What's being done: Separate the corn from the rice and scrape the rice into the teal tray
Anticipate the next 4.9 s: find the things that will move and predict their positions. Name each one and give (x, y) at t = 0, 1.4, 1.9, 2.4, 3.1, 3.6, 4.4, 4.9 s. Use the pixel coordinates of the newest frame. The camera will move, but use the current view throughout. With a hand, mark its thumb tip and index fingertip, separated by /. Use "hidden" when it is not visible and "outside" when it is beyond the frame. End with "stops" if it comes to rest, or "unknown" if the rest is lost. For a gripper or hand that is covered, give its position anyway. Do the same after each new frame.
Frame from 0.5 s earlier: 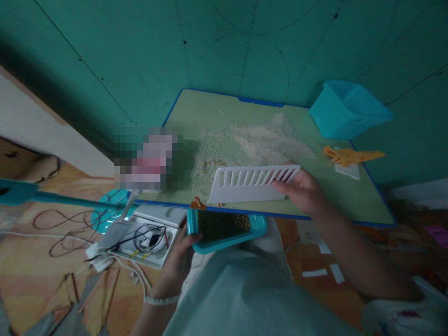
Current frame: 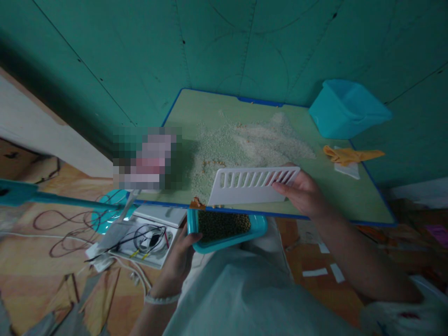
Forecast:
white slotted scraper: (252, 186) (223, 252) (231, 246) (232, 224) (249, 227) (253, 234) (233, 221) (232, 198)
shallow teal tray with beans and corn: (225, 229) (224, 234) (217, 242) (222, 237) stops
left hand: (202, 233)/(202, 210) (190, 263)/(188, 251) (195, 253)/(200, 244) (199, 239)/(205, 225) (201, 239)/(205, 224) (201, 238)/(204, 223) (199, 241)/(200, 224) unknown
right hand: (270, 185)/(271, 181) (255, 267)/(244, 277) (259, 260)/(253, 271) (259, 243)/(252, 242) (277, 242)/(269, 239) (286, 258)/(276, 246) (263, 240)/(255, 238) (255, 215)/(247, 217)

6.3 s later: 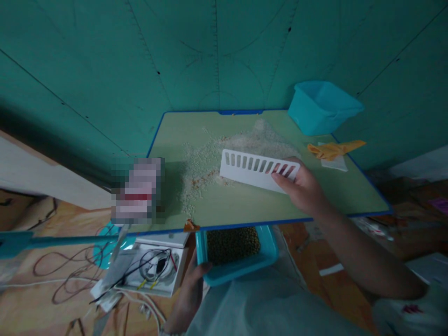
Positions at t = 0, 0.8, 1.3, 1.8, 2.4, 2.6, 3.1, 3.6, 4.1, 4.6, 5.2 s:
white slotted scraper: (258, 171) (214, 151) (207, 160) (221, 149) (248, 170) (249, 173) (247, 183) (248, 199) (291, 150) (287, 152) (269, 154)
pile of white rice: (245, 145) (241, 157) stops
right hand: (271, 172)/(274, 169) (227, 150)/(232, 143) (220, 156)/(224, 149) (235, 151)/(241, 142) (259, 169)/(265, 161) (260, 173)/(266, 165) (260, 181)/(264, 172) (262, 194)/(264, 187) (302, 152)/(308, 144) (298, 150)/(305, 144) (279, 151)/(287, 145)

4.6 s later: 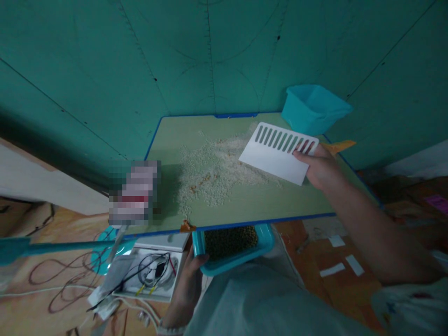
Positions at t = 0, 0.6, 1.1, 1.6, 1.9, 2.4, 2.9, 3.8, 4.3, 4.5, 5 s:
white slotted scraper: (279, 153) (262, 155) (246, 160) (230, 163) (226, 163) (220, 170) (223, 181) (283, 192) (270, 194) (272, 185) (266, 194)
shallow teal tray with beans and corn: (232, 245) (225, 247) (224, 247) (222, 248) (221, 248) (218, 248) (221, 248) (240, 245) (237, 245) (236, 245) (228, 246)
yellow corn kernels: (201, 182) (201, 182) (198, 184) (195, 188) (196, 194) (198, 201) (207, 206) (197, 203) stops
right hand: (288, 152)/(296, 145) (271, 153)/(279, 146) (256, 160)/(262, 153) (241, 162)/(246, 155) (236, 162)/(242, 155) (231, 167)/(236, 159) (235, 177)/(237, 168) (297, 190)/(297, 182) (285, 192)/(286, 185) (285, 183)/(288, 178) (280, 190)/(282, 181)

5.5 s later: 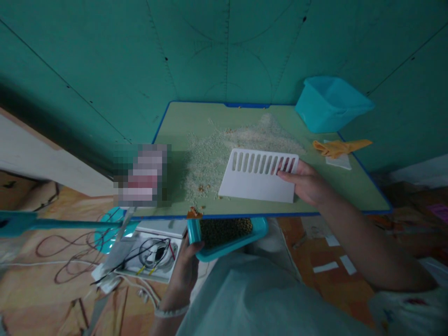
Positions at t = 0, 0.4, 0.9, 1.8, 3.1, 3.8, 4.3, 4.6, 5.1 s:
white slotted scraper: (259, 175) (251, 187) (234, 179) (235, 169) (239, 185) (243, 186) (240, 198) (244, 184) (232, 173)
shallow teal tray with beans and corn: (227, 235) (219, 235) (215, 236) (216, 236) (218, 234) (220, 235) (219, 237) (217, 236) (215, 236)
yellow corn kernels: (202, 190) (202, 190) (204, 193) (206, 198) (214, 212) (215, 215) hidden hidden hidden
left hand: (202, 241)/(202, 220) (196, 241)/(200, 228) (194, 242)/(196, 223) stops
right hand: (274, 174)/(278, 165) (265, 181)/(268, 174) (247, 175)/(250, 166) (246, 166)/(252, 159) (252, 182)/(256, 174) (257, 183)/(261, 176) (255, 193)/(257, 185) (257, 181)/(265, 176) (245, 172)/(250, 165)

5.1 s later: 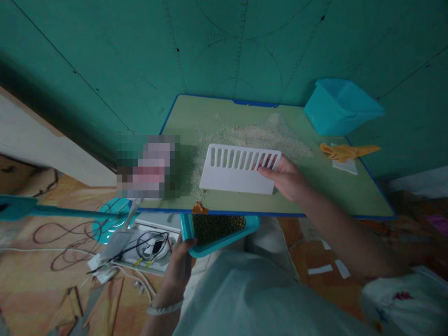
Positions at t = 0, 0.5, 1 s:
white slotted scraper: (240, 169) (243, 178) (252, 189)
right hand: (254, 169)/(259, 162) (258, 176)/(261, 169) (269, 184)/(271, 180)

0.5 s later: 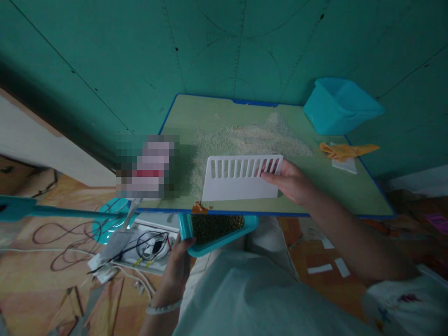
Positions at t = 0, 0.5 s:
white slotted scraper: (242, 177) (252, 189)
right hand: (257, 175)/(260, 169) (268, 184)/(270, 179)

